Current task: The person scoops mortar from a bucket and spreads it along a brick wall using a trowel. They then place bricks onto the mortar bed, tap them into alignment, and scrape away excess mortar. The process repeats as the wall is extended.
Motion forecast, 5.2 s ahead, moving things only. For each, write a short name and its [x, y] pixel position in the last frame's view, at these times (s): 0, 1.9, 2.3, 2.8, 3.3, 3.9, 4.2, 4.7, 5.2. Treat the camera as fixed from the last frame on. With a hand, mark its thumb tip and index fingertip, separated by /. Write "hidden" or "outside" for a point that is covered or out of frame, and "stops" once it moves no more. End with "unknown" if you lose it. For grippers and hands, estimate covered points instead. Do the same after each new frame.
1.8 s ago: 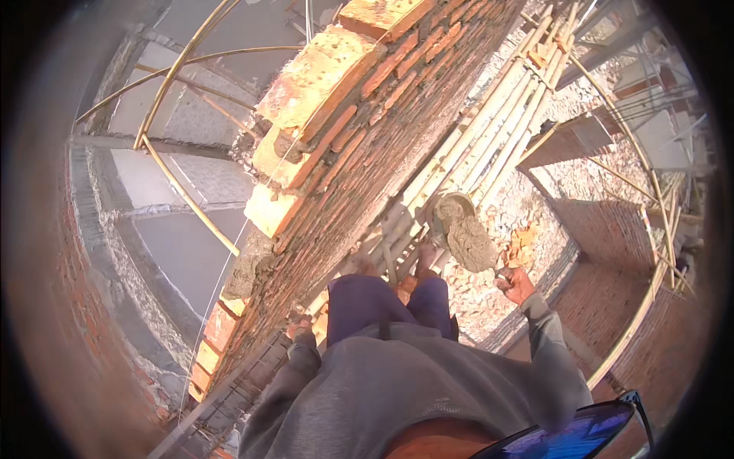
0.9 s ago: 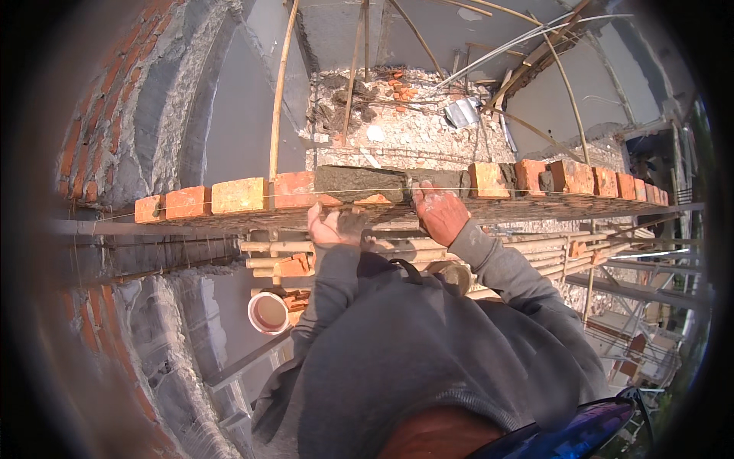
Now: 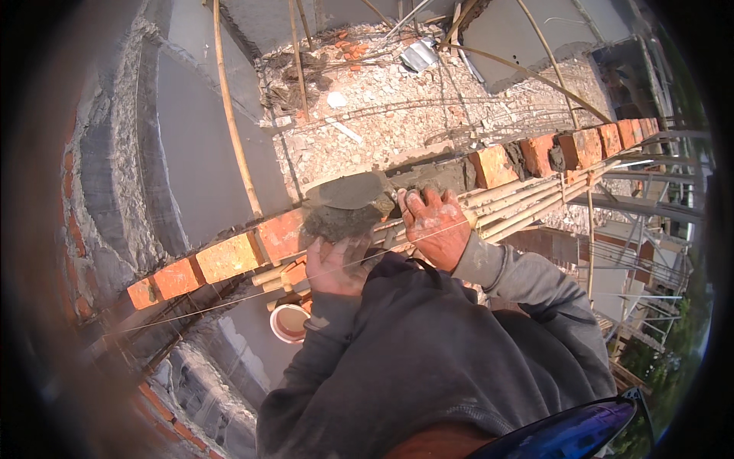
steel trowel with wooden handle: [365, 192] [359, 252] [390, 212] [456, 245] [379, 259] [328, 263] [387, 183] [444, 198] [451, 197]
left hand: [318, 235]/[349, 225] [320, 312]/[331, 298] [334, 291]/[344, 279] [342, 249]/[354, 235] [324, 245]/[330, 230] [312, 251]/[317, 235] [319, 239]/[313, 224] [306, 227]/[307, 208] [313, 217]/[308, 209]
right hand: [417, 222]/[407, 196] [383, 275]/[379, 262] [417, 258]/[409, 249] [474, 243]/[468, 265] [399, 246]/[399, 274] [357, 262]/[359, 278] [419, 221]/[420, 226] [462, 234]/[461, 242] [468, 236]/[467, 242]

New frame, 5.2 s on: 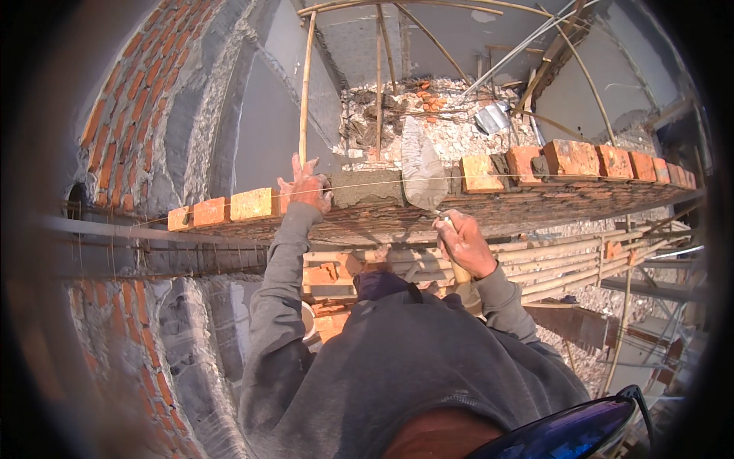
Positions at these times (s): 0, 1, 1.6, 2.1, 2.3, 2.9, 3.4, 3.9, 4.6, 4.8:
steel trowel with wooden handle: [427, 186] [418, 185] [424, 187] [423, 185] [424, 184] [416, 186] [420, 187] [408, 160] [316, 188] [327, 201]
left hand: [327, 196]/[325, 189] [331, 197]/[330, 187] [333, 197]/[332, 187] [333, 199]/[331, 190] [327, 184]/[322, 169] [313, 183]/[325, 181] [313, 183]/[327, 180] [334, 231]/[324, 221] [332, 227]/[332, 220] [323, 245]/[321, 237]
right hand: [439, 225]/[439, 233] [429, 222]/[435, 233] [436, 224]/[442, 232] [435, 223]/[440, 231] [437, 220]/[442, 228] [431, 226]/[436, 233] [432, 227]/[438, 233] [437, 215]/[438, 197] [342, 223]/[333, 204] [358, 248]/[355, 233]

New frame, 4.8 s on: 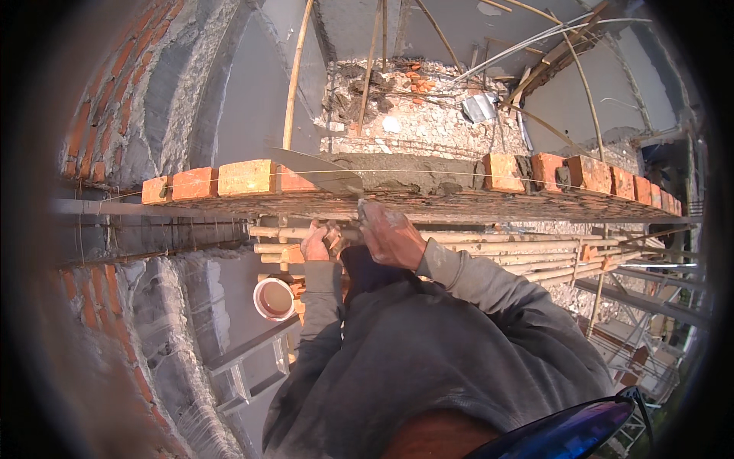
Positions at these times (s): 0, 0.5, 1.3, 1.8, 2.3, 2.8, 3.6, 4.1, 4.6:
steel trowel with wooden handle: [336, 180] [442, 195] [395, 184] [302, 194] [346, 174] [441, 256] [451, 275] [441, 284] [439, 281]
left hand: [321, 227]/[316, 217] [348, 239]/[342, 228] [325, 222]/[322, 215] [300, 220]/[299, 213] [312, 212]/[313, 206] [380, 242]/[381, 226] [388, 254]/[387, 248] [387, 254]/[385, 249] [397, 259]/[395, 254]
right hand: [368, 236]/[366, 219] [442, 241]/[445, 233] [424, 188]/[414, 205] [322, 203]/[327, 219] [388, 215]/[387, 202] [463, 289]/[471, 284] [443, 286]/[444, 285] [432, 295]/[431, 296] [431, 288]/[424, 292]

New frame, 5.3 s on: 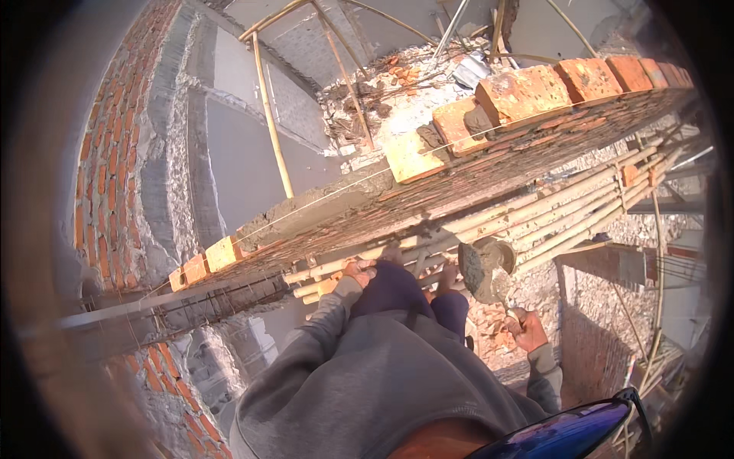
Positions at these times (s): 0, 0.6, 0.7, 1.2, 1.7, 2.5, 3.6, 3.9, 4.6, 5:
steel trowel with wooden handle: [489, 282] [258, 215] [252, 211] [251, 254] [244, 261] [260, 250] [330, 241] [318, 213] [228, 253] [224, 264]
left hand: [372, 272]/[373, 265] [242, 268]/[248, 258] [237, 268]/[243, 257] [242, 275]/[246, 263] [231, 274]/[236, 264] [260, 276]/[268, 265] [289, 301]/[295, 294] [303, 272]/[307, 267] [293, 313]/[295, 305] [295, 312]/[297, 302]
right hand: [506, 318]/[507, 315] [295, 227]/[291, 207] [296, 231]/[274, 210] [270, 265]/[276, 271] [254, 276]/[258, 277] [274, 262]/[285, 270] [348, 262]/[342, 254] [342, 248]/[345, 246] [231, 260]/[232, 268] [231, 284]/[239, 295]

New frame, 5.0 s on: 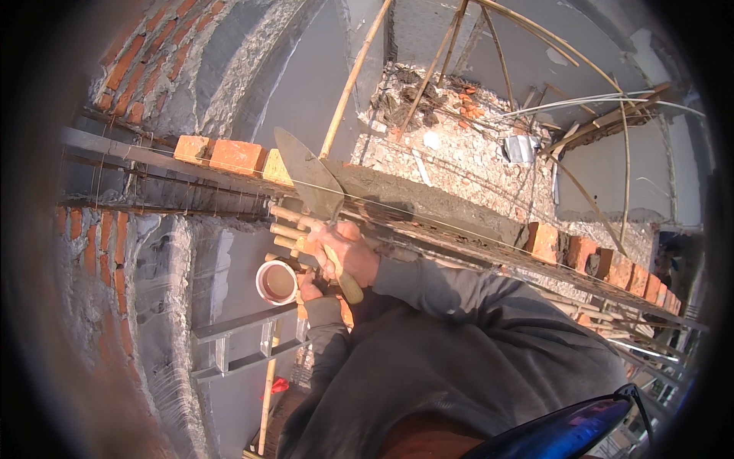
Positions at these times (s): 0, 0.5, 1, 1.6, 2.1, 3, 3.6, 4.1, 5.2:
steel trowel with wooden handle: [319, 193] [432, 230] [505, 271] [507, 270] [505, 271] [466, 246] [518, 255] [533, 271] [525, 267]
left hand: [312, 268]/[315, 259] [371, 263]/[380, 255] [350, 178]/[353, 160] [356, 179]/[358, 164] [359, 153]/[356, 138] [366, 173]/[361, 155] [393, 215]/[391, 201] [437, 212]/[442, 203] [439, 216]/[445, 206]
right hand: [317, 224]/[311, 239] [422, 242]/[407, 256] [493, 305]/[486, 320] [490, 300]/[482, 317] [485, 301]/[480, 307] [450, 279]/[443, 290] [494, 284]/[491, 304] [507, 301]/[501, 302] [500, 296]/[494, 298]

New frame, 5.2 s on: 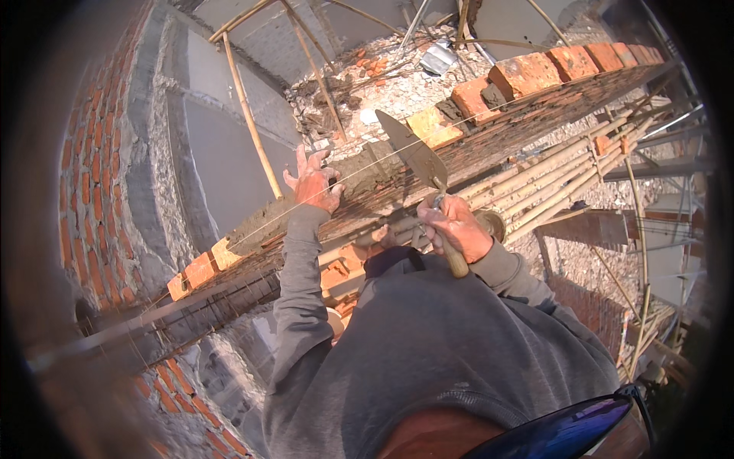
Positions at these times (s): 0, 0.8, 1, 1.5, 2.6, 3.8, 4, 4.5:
left hand: [342, 191]/[338, 181] [322, 181]/[337, 175] [323, 181]/[338, 175] [329, 176]/[322, 168] [337, 188]/[336, 175] [339, 167]/[339, 159] [328, 175]/[323, 154] [320, 187]/[310, 168]

